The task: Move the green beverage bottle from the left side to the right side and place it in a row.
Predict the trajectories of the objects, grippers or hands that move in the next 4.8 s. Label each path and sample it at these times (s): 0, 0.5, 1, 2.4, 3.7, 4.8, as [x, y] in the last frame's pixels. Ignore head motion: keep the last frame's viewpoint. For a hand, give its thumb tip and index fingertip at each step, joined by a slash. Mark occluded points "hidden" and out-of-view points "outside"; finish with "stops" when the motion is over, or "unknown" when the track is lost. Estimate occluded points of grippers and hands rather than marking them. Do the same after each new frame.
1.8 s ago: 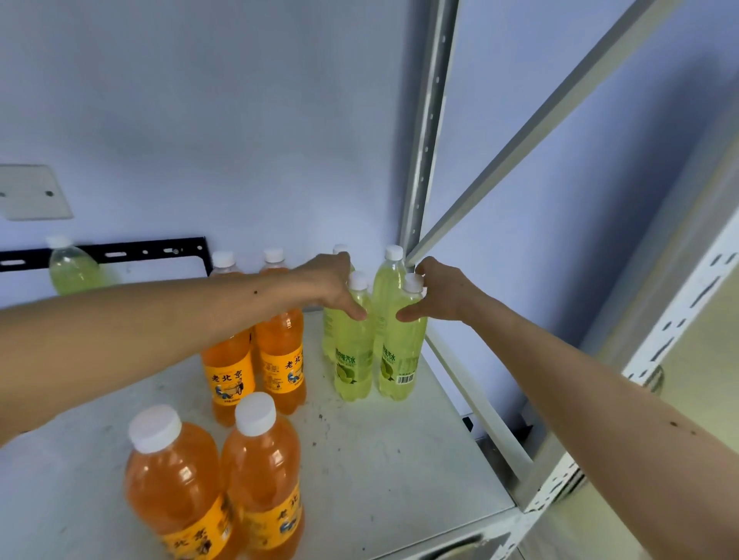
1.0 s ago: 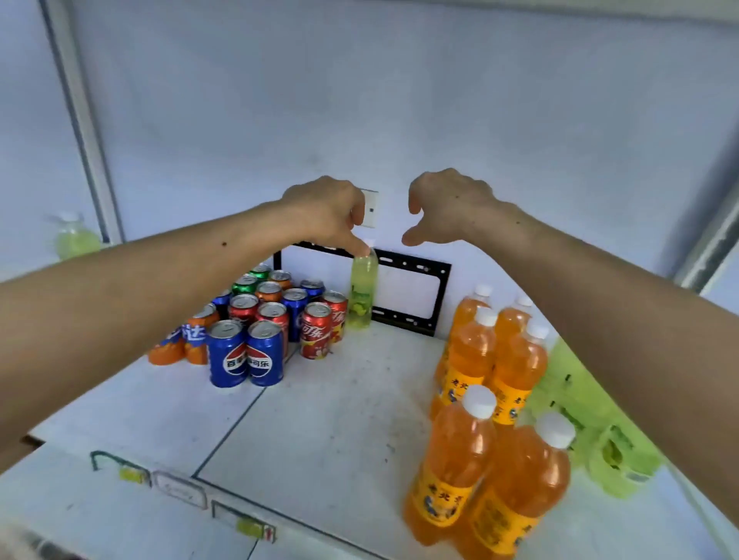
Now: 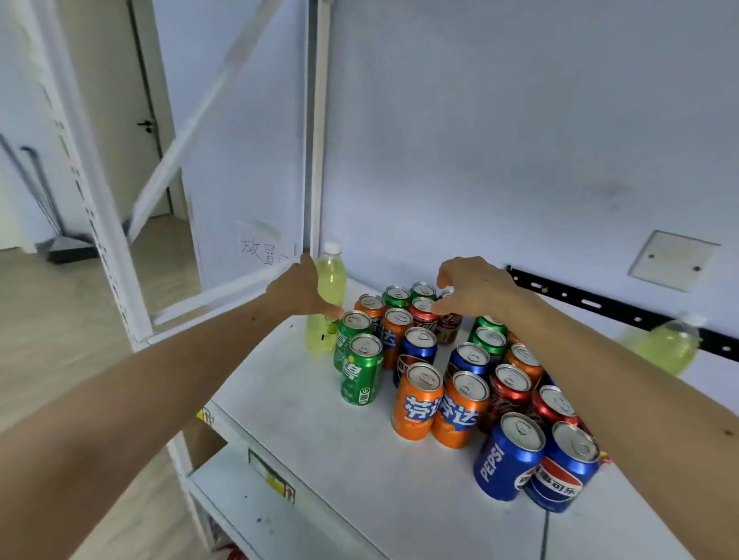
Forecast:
green beverage bottle: [326, 300] [322, 294] [408, 207] [647, 286] hidden outside
green beverage bottle: [661, 352] [661, 352] [661, 352] [700, 356] hidden hidden
left hand: [345, 317]/[306, 264] [340, 299]/[317, 266] [433, 221]/[416, 187] [679, 307]/[639, 256] unknown
right hand: [433, 308]/[440, 287] [420, 311]/[434, 297] [476, 308]/[492, 289] [689, 342]/[721, 319] unknown

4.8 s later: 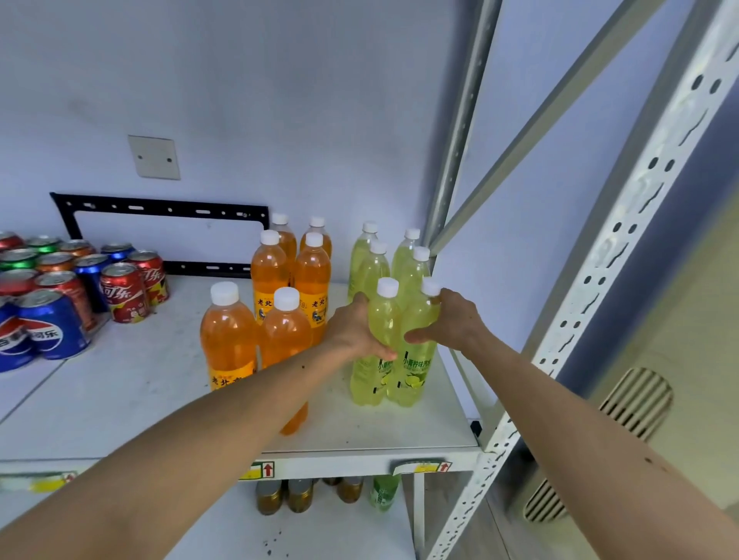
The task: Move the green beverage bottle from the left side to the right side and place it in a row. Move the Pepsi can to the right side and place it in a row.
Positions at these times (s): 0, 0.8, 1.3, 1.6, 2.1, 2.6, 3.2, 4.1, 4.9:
blue Pepsi can: [6, 337] [6, 337] [6, 337] [6, 337] [5, 341] [10, 342] [48, 386] [58, 399] [73, 410]
blue Pepsi can: [53, 324] [53, 324] [53, 324] [53, 324] [41, 322] [54, 324] [92, 382] [95, 399] [110, 405]
left hand: [402, 359]/[368, 308] [348, 267]/[332, 228] [89, 240]/[79, 205] outside outside outside outside/[38, 342] outside/[39, 353] [8, 303]/[23, 257]
right hand: [405, 337]/[427, 300] [380, 237]/[392, 208] [146, 201]/[164, 175] [33, 249]/[64, 223] [2, 323]/[64, 298] [7, 326]/[54, 298] [42, 384]/[91, 342] [42, 405]/[92, 349] [17, 295]/[59, 269]

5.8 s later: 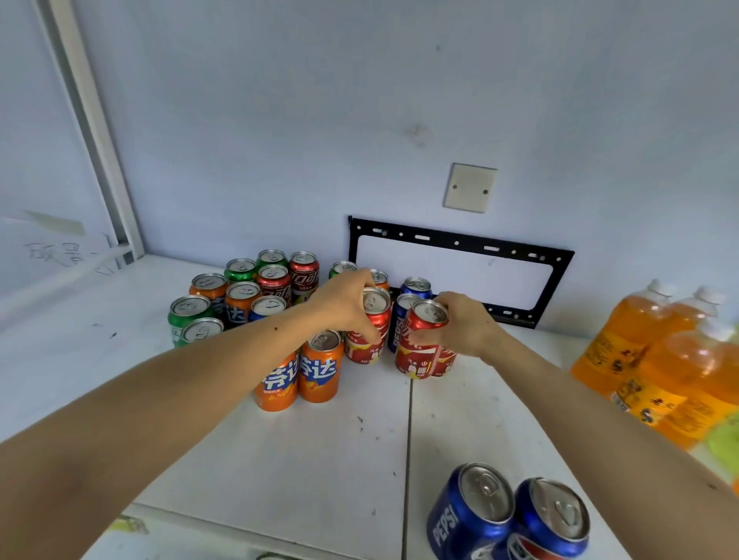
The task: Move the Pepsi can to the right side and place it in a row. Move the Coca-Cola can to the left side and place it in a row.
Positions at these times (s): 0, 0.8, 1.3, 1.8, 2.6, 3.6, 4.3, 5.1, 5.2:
red Coca-Cola can: [368, 326] [212, 329] [1, 344] outside outside outside stops
red Coca-Cola can: [420, 339] [315, 335] [80, 340] [35, 373] [12, 384] outside stops
green Sprite can: [189, 316] [189, 316] [189, 316] [189, 316] [189, 316] [187, 330] [149, 351] [104, 412] [105, 412]
green Sprite can: [202, 333] [202, 333] [202, 333] [202, 333] [202, 333] [200, 356] [188, 376] [162, 423] [162, 423]
left hand: [379, 340]/[375, 290] [216, 355]/[202, 291] outside outside outside/[4, 316] [171, 354]/[204, 292] [140, 375]/[161, 326] [83, 444]/[118, 382] [81, 444]/[127, 370]
right hand: [411, 338]/[423, 316] [277, 348]/[305, 312] outside/[53, 307] outside/[17, 338] outside/[31, 347] [171, 367]/[216, 328] [156, 383]/[198, 346] [124, 438]/[177, 389] [123, 439]/[177, 387]

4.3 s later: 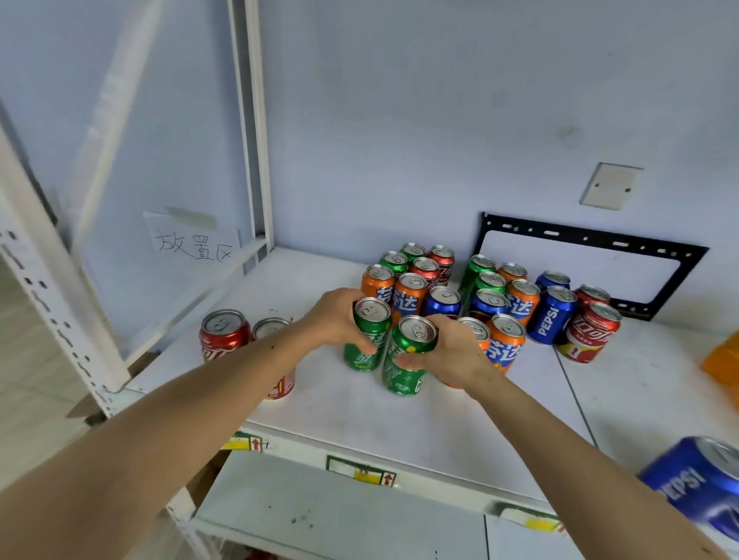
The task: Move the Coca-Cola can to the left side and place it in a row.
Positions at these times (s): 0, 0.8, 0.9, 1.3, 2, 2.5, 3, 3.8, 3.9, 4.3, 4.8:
green Sprite can: [367, 334] [354, 384] stops
green Sprite can: [408, 356] [400, 395] stops
orange Fanta can: [470, 342] [470, 342] [470, 342] [470, 342] [463, 356] [478, 362] [512, 409] [510, 420] stops
orange Fanta can: [502, 343] [502, 343] [502, 343] [502, 343] [502, 350] [529, 362] [572, 423] [585, 438] stops
left hand: [375, 354]/[375, 312] [357, 409]/[360, 359] [357, 409]/[363, 349] [426, 373]/[423, 298] [504, 380]/[471, 329] [503, 386]/[483, 338] [540, 443]/[521, 375] [564, 398]/[548, 335] [581, 376]/[561, 321] [631, 356]/[592, 318] [621, 346]/[576, 311]
right hand: [395, 361]/[413, 330] [387, 406]/[408, 367] [387, 406]/[408, 365] [484, 403]/[497, 363] [500, 359]/[507, 322] [519, 366]/[530, 341] [560, 429]/[572, 396] [623, 392]/[627, 355] [646, 369]/[649, 338] [638, 305]/[647, 300] [596, 292]/[601, 293]

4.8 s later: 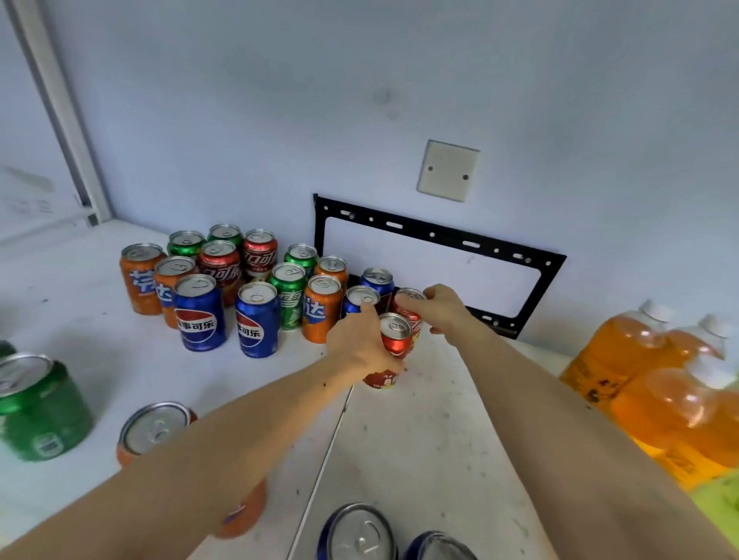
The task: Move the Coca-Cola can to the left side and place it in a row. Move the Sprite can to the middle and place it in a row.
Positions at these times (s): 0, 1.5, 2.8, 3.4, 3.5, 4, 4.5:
red Coca-Cola can: [388, 350] outside outside stops
red Coca-Cola can: [408, 309] [20, 241] outside stops
orange Fanta can: [144, 278] [144, 278] [144, 278] [139, 279] [141, 280] [103, 255] [103, 257]
orange Fanta can: [173, 290] [173, 290] [173, 290] [167, 290] [168, 289] [157, 253] [181, 261]
left hand: [408, 365]/[376, 317] outside outside/[29, 196] [124, 291]/[159, 249] [128, 292]/[162, 248] [91, 265]/[116, 220] [85, 272]/[116, 214]
right hand: [397, 296]/[421, 298] outside/[50, 220] [31, 247]/[95, 227] [136, 288]/[180, 268] [137, 288]/[178, 271] [118, 247]/[168, 230] [136, 259]/[192, 241]

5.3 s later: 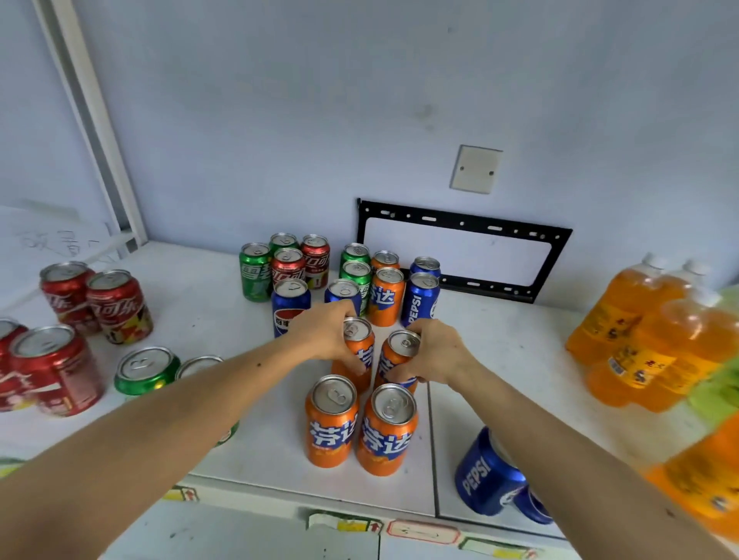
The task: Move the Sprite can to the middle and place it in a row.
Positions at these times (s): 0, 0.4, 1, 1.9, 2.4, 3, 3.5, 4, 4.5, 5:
blue Pepsi can: [291, 307] [291, 307] [291, 307] [284, 293] [405, 256] [483, 373] [482, 381] stops
blue Pepsi can: [342, 296] [342, 296] [342, 296] [356, 290] [491, 294] [530, 389] [524, 394] [529, 398] stops
left hand: [371, 373]/[356, 324] [375, 370]/[364, 329] [307, 310]/[294, 251] [287, 309]/[295, 276] [414, 278]/[411, 235] [504, 395]/[487, 348] [503, 403]/[486, 352] [474, 337]/[456, 295] [437, 309]/[415, 275] [433, 319]/[422, 289]
right hand: [386, 375]/[401, 342] [384, 375]/[398, 336] [343, 305]/[368, 273] [337, 281]/[370, 276] [476, 281]/[509, 282] [525, 390]/[547, 372] [519, 405]/[538, 375] [505, 327]/[512, 302] [449, 263]/[463, 261] [431, 277]/[440, 256]

